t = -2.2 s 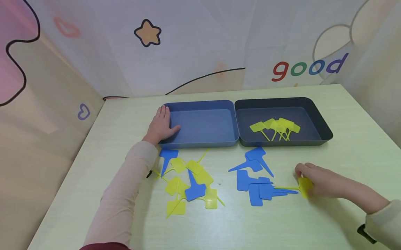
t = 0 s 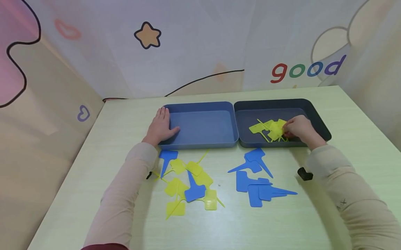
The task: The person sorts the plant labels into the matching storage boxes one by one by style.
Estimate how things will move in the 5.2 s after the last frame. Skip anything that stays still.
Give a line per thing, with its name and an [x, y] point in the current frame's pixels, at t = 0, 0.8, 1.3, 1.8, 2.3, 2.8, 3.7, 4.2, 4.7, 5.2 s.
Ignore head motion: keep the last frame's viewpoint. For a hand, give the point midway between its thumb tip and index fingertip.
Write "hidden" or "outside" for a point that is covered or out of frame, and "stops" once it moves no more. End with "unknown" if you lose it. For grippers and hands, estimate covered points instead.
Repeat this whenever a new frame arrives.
blue T-shaped plant label: [244, 182] [244, 182] [244, 182] [245, 181] [246, 184] [242, 167] [215, 122] [206, 128] [205, 135] [205, 134]
right hand: [279, 128] [259, 146] [250, 171] [256, 179] [258, 180] [254, 167] [224, 131] [216, 133] stops

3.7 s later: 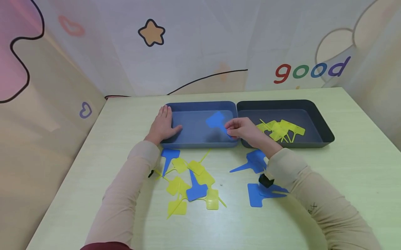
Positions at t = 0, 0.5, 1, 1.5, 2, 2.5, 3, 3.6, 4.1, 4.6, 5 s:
blue T-shaped plant label: [217, 122] [209, 128] [208, 134] stops
blue T-shaped plant label: [267, 189] [267, 189] [267, 189] [267, 189] [267, 189] [267, 189] [268, 184] [268, 182] [268, 183] [255, 159] [233, 130]
right hand: [227, 130] [219, 132] [219, 136] [220, 133] [238, 163] [254, 177] [260, 177] [264, 179] [265, 173] [256, 149] [238, 123]

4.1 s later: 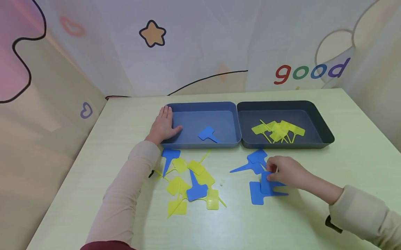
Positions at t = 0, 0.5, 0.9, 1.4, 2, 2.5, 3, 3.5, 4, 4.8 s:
blue T-shaped plant label: [268, 183] [255, 159] [233, 130] [218, 119] [212, 128] [212, 132] stops
blue T-shaped plant label: [258, 157] [258, 157] [258, 157] [258, 157] [258, 157] [258, 157] [258, 157] [258, 157] [262, 160] [267, 163]
right hand: [265, 173] [256, 149] [238, 123] [225, 116] [218, 122] [218, 126] [222, 120] [239, 149] [248, 162] [260, 161]

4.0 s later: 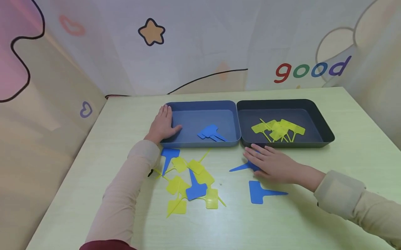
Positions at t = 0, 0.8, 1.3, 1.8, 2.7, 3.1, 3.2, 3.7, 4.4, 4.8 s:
blue T-shaped plant label: [258, 159] [266, 163] [270, 165] [270, 165] [256, 134] [235, 120] [230, 120] [216, 125] [213, 130] [212, 131]
right hand: [248, 162] [259, 161] [263, 162] [264, 161] [252, 123] [236, 113] [232, 114] [221, 120] [221, 124] [219, 118]

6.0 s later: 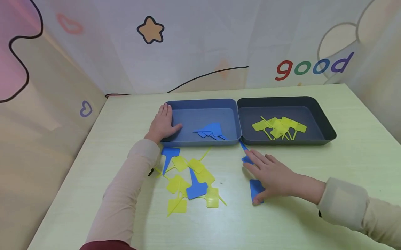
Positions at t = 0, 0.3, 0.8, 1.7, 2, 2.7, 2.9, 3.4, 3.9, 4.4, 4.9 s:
blue T-shaped plant label: [257, 190] [257, 191] [256, 190] [257, 184] [247, 168] [220, 122] [216, 115] [208, 119] [203, 126] stops
right hand: [246, 179] [251, 188] [251, 188] [252, 173] [247, 156] [227, 116] [225, 111] [218, 117] [212, 124] [214, 118] [217, 123]

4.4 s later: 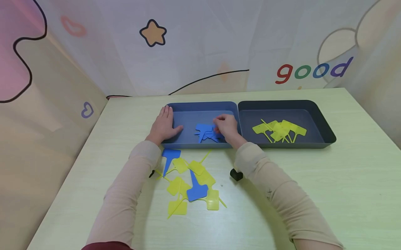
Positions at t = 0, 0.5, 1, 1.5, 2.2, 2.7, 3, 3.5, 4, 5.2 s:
blue T-shaped plant label: [250, 161] [250, 161] [250, 161] [250, 159] [251, 170] [256, 171] [255, 171] [253, 171] [252, 170] [221, 125]
right hand: [215, 120] [218, 125] [235, 157] [241, 169] [247, 177] [253, 164] [254, 171] [252, 171] [252, 168] [231, 120]

